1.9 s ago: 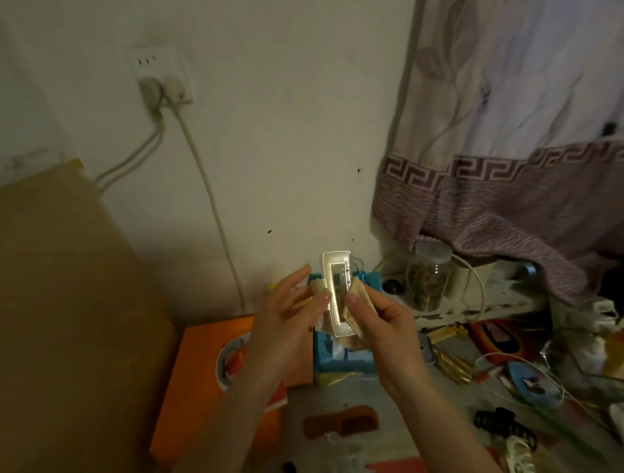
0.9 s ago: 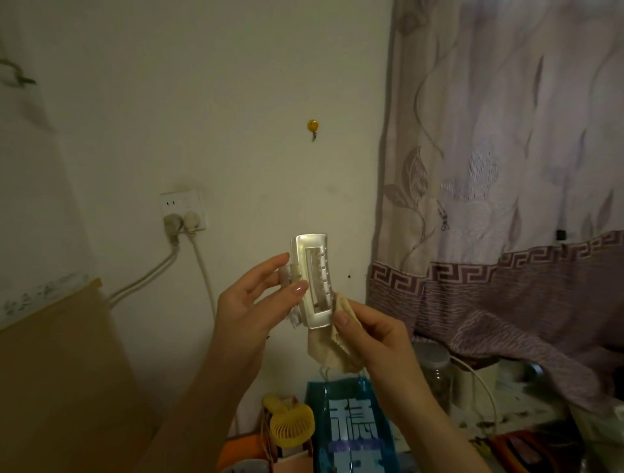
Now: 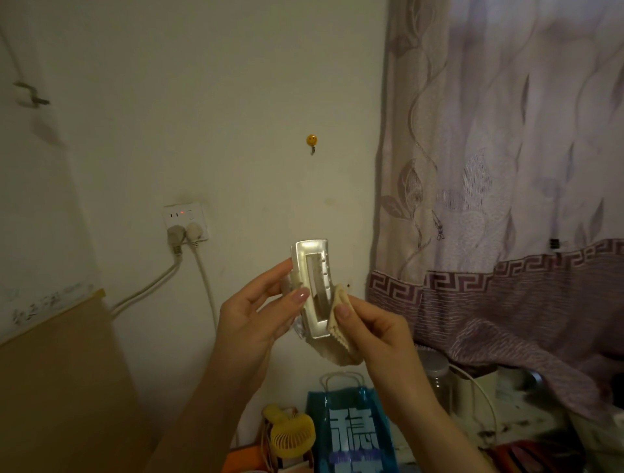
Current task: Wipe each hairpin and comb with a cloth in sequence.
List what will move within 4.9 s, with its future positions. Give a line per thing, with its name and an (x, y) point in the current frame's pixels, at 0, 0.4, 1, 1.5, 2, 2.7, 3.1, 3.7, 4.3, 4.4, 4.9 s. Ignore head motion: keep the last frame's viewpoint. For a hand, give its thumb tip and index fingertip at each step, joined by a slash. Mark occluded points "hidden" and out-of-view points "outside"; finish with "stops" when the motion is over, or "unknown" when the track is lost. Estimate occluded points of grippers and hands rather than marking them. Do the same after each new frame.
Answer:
silver rectangular hair claw clip: (313, 289) (321, 301) (307, 292) (322, 332) (318, 361) (321, 318) (321, 323) (325, 338) (328, 343) (328, 343) (330, 348)
beige cleaning cloth: (339, 327) (356, 303) (336, 335) (355, 308) (353, 326) (363, 320) (364, 328) (370, 312) (354, 328) (357, 329) (340, 329)
left hand: (311, 293)/(297, 259) (315, 305)/(303, 270) (298, 300)/(290, 265) (311, 330)/(320, 297) (314, 345)/(328, 312) (315, 346)/(302, 300) (307, 349)/(297, 305) (309, 357)/(301, 312) (315, 358)/(306, 317) (310, 356)/(304, 317) (316, 361)/(311, 319)
right hand: (342, 309)/(320, 297) (363, 286)/(342, 278) (343, 326)/(325, 305) (359, 305)/(345, 285) (348, 324)/(336, 302) (362, 310)/(356, 294) (364, 318)/(350, 313) (370, 306)/(363, 285) (350, 326)/(342, 305) (353, 330)/(346, 308) (333, 329)/(328, 307)

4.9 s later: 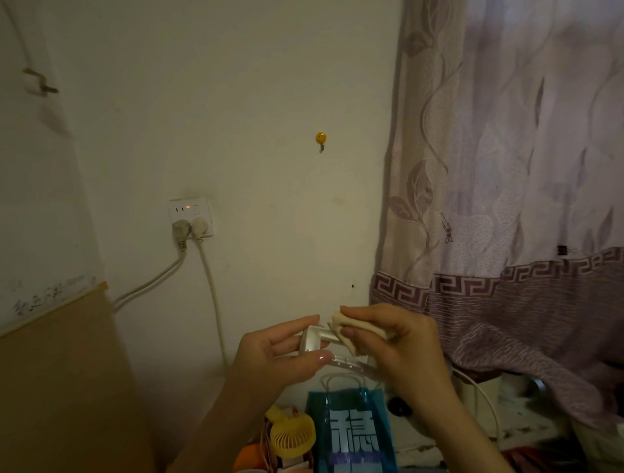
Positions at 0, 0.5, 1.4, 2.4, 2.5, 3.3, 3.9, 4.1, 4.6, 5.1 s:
silver rectangular hair claw clip: (340, 350) (337, 353) (340, 388) (331, 364) (331, 363) (326, 347) (332, 350) (334, 354) (344, 352) (406, 391)
beige cleaning cloth: (351, 331) (365, 342) (366, 375) (360, 366) (360, 366) (359, 388) (370, 383) (366, 396) (368, 396) (426, 445)
left hand: (326, 362)/(320, 319) (319, 352)/(315, 316) (315, 360)/(325, 329) (337, 371)/(313, 316) (335, 372)/(313, 320) (325, 351)/(298, 308) (328, 361)/(310, 309) (329, 374)/(315, 311) (323, 351)/(328, 324) (404, 416)/(388, 362)
right hand: (344, 331)/(339, 308) (363, 341)/(356, 319) (358, 356)/(340, 351) (345, 350)/(348, 330) (347, 350)/(349, 330) (357, 369)/(344, 349) (369, 360)/(346, 358) (361, 373)/(334, 366) (363, 374)/(349, 359) (427, 422)/(418, 407)

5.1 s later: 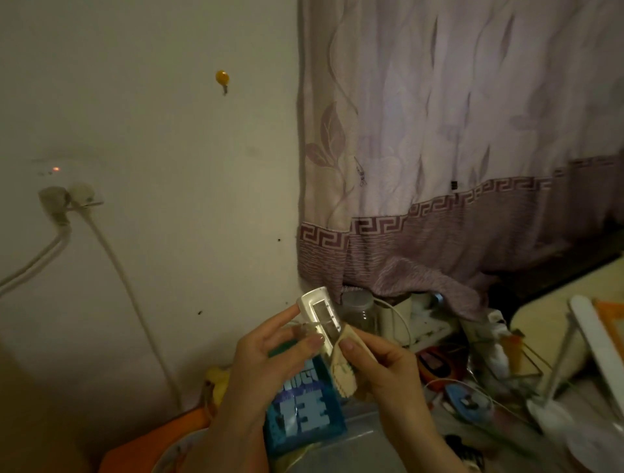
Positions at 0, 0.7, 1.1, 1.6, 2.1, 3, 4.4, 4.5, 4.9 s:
silver rectangular hair claw clip: (324, 322) (457, 372) (489, 412) (461, 460) outside outside outside stops
beige cleaning cloth: (344, 363) (479, 406) (519, 437) (513, 452) (504, 472) outside outside outside outside
left hand: (321, 343)/(307, 300) (460, 383)/(443, 352) (490, 419)/(475, 395) (458, 464)/(442, 445) (433, 468)/(422, 458) outside/(413, 471) outside outside outside
right hand: (345, 344)/(336, 333) (477, 388)/(466, 385) (506, 421)/(504, 427) (501, 445)/(500, 446) (492, 461)/(489, 456) (502, 472)/(498, 471) outside outside outside

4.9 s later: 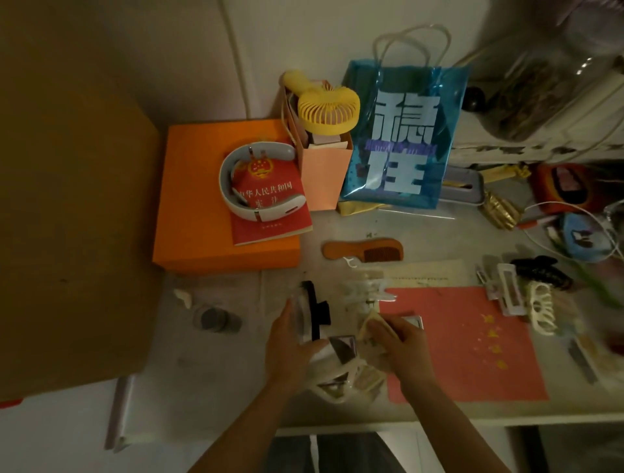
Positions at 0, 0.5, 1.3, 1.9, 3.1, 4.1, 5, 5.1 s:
beige cleaning cloth: (373, 341) (380, 341) (441, 243) (605, 119) hidden hidden hidden hidden
black and clear large hair claw clip: (309, 312) (307, 312) (362, 223) (480, 60) outside outside hidden hidden
left hand: (331, 338)/(296, 300) (321, 336)/(303, 310) (380, 281)/(357, 200) (493, 195)/outside unknown
right hand: (370, 320)/(368, 322) (378, 321)/(376, 326) (466, 203)/(430, 210) outside unknown

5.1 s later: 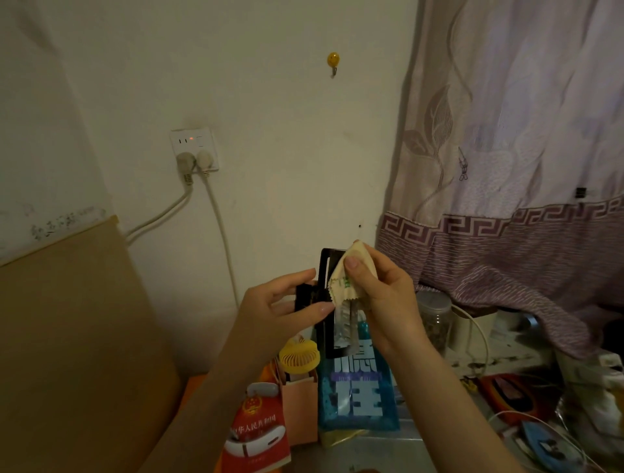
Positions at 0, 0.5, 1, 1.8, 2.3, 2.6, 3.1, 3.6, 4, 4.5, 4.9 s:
beige cleaning cloth: (350, 273) (339, 298) (337, 327) (328, 273) (336, 302) (367, 238) (352, 242) (349, 251) (342, 279) (338, 275) (338, 267)
black and clear large hair claw clip: (335, 303) (327, 290) (305, 277) (315, 270) (301, 254) (316, 272) (323, 277) (328, 270) (317, 259) (307, 247) (298, 268)
left hand: (327, 308)/(318, 268) (312, 295)/(302, 260) (289, 280)/(281, 249) (297, 268)/(295, 239) (280, 252)/(277, 221) (300, 266)/(297, 229) (312, 274)/(306, 231) (310, 269)/(302, 227) (298, 261)/(289, 219) (297, 256)/(274, 212) (295, 245)/(294, 214)
right hand: (350, 259)/(349, 242) (343, 283)/(327, 280) (338, 309)/(325, 323) (333, 259)/(316, 276) (338, 290)/(325, 306) (370, 232)/(353, 225) (348, 231)/(345, 214) (353, 243)/(337, 251) (342, 268)/(324, 281) (338, 271)/(321, 265) (343, 261)/(326, 264)

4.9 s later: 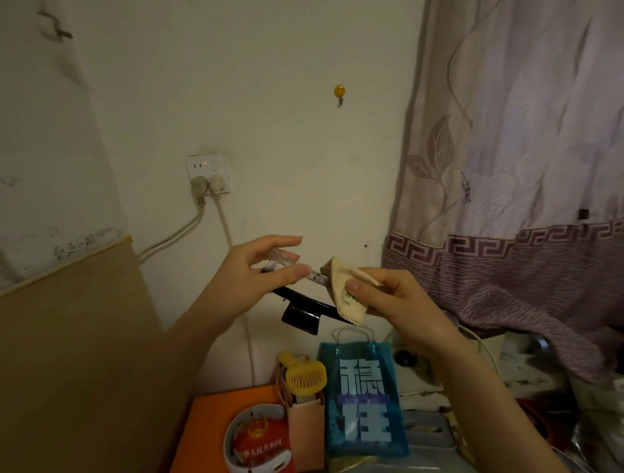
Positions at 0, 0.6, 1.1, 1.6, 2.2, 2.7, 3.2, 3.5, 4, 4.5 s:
beige cleaning cloth: (347, 290) (370, 275) (349, 295) (359, 285) (356, 301) (368, 305) (351, 333) (345, 333) (342, 325) (340, 330)
black and clear large hair claw clip: (309, 291) (303, 278) (300, 278) (309, 290) (306, 291) (317, 310) (309, 317) (307, 309) (318, 303) (323, 322)
left hand: (306, 268)/(305, 238) (286, 261)/(283, 246) (279, 265)/(274, 254) (289, 275)/(286, 261) (285, 276)/(282, 263) (308, 299)/(307, 265) (311, 307)/(304, 254) (307, 297)/(301, 263) (314, 303)/(301, 254) (305, 292)/(312, 279)
right hand: (352, 283)/(335, 286) (373, 270)/(358, 261) (350, 289)/(339, 283) (361, 270)/(346, 279) (363, 285)/(346, 300) (364, 290)/(359, 309) (339, 325)/(323, 311) (334, 321)/(322, 308) (331, 309)/(327, 298) (327, 318)/(324, 303)

